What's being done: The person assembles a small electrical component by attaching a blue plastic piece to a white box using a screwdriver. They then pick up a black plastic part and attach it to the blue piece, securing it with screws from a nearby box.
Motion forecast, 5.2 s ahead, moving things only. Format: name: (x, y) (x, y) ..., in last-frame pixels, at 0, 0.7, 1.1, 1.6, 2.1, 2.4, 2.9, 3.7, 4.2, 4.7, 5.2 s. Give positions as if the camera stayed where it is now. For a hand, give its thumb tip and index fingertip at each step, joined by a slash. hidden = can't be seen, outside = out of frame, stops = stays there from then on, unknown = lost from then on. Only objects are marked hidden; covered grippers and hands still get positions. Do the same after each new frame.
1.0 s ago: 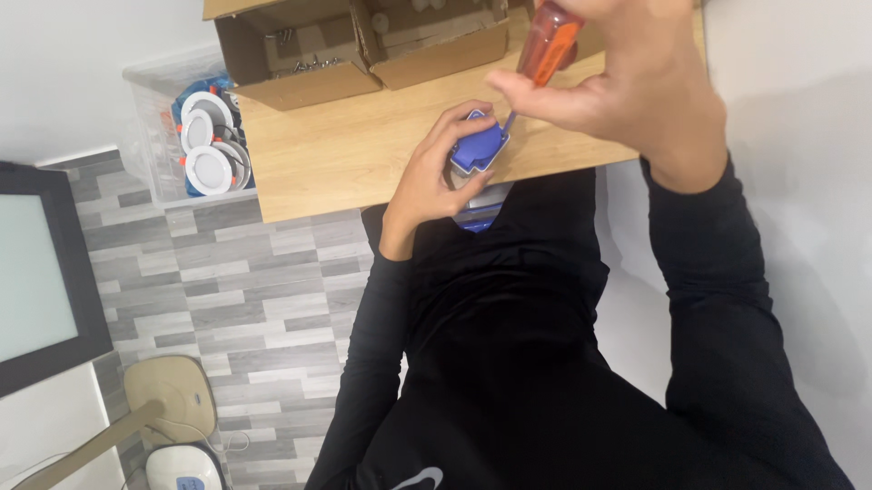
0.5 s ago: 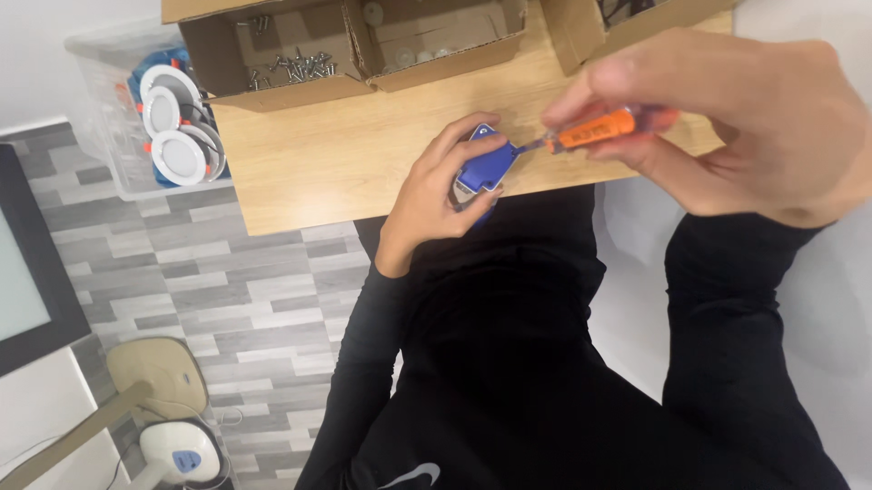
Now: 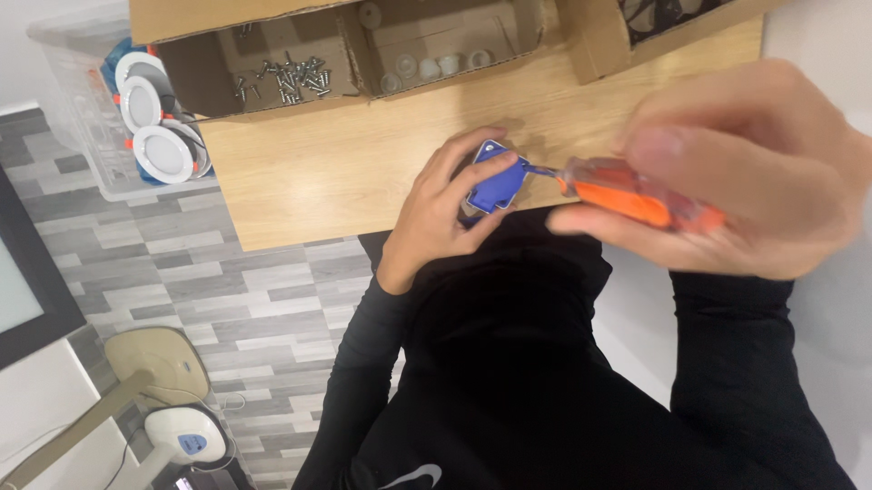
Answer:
orange-handled screwdriver: (606, 188) (661, 161) (662, 72) (334, 50) (359, 58) (454, 76) (597, 108) (665, 186) (673, 187) (667, 190) (690, 187)
white box with blue socket cover: (495, 180) (501, 174) (515, 175) (502, 170) stops
small silver screw: hidden hidden hidden hidden (201, 54) (249, 56) (364, 73) (464, 214) (459, 221) (457, 220) (478, 225)
left hand: (512, 202)/(513, 158) (507, 197)/(498, 153) (524, 211)/(518, 151) (525, 205)/(519, 173) (539, 313)/(522, 299) (531, 315)/(519, 309) (506, 334)/(521, 313) (461, 230)/(462, 214) (452, 227)/(442, 220) (456, 226)/(442, 225) (474, 229)/(466, 237)
right hand: (583, 217)/(665, 177) (670, 197)/(692, 123) (767, 98)/(763, 144) (371, 79)/(374, 29) (403, 74)/(425, 26) (497, 97)/(559, 49) (659, 127)/(722, 97) (754, 180)/(772, 153) (761, 173)/(786, 141) (759, 177)/(786, 146) (796, 180)/(798, 137)

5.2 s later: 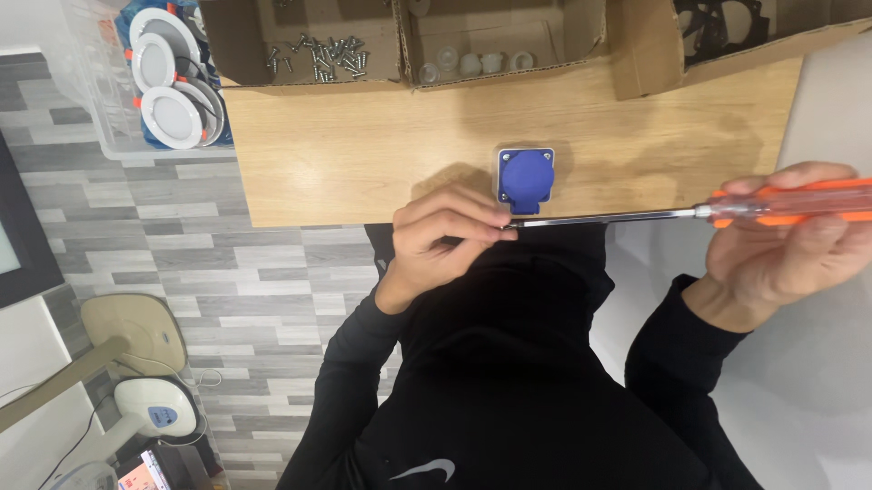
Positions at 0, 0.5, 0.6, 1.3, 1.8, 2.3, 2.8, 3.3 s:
orange-handled screwdriver: (725, 210) (762, 230) (758, 226) (716, 236) (705, 235) (687, 232) (668, 190) (662, 239)
small silver screw: (507, 225) (550, 206) (549, 197) (558, 194) (558, 199) (552, 209) (549, 219) (560, 291)
left hand: (506, 228)/(498, 235) (547, 226)/(548, 164) (545, 221)/(548, 165) (537, 209)/(554, 164) (538, 214)/(552, 169) (538, 212)/(549, 170) (535, 224)/(549, 182) (539, 230)/(552, 185)
right hand: (837, 214)/(844, 172) outside/(862, 192) outside/(808, 212) (717, 251)/(701, 189) (646, 272)/(713, 183) (647, 251)/(675, 207) (644, 269)/(629, 222) (612, 255)/(701, 239)

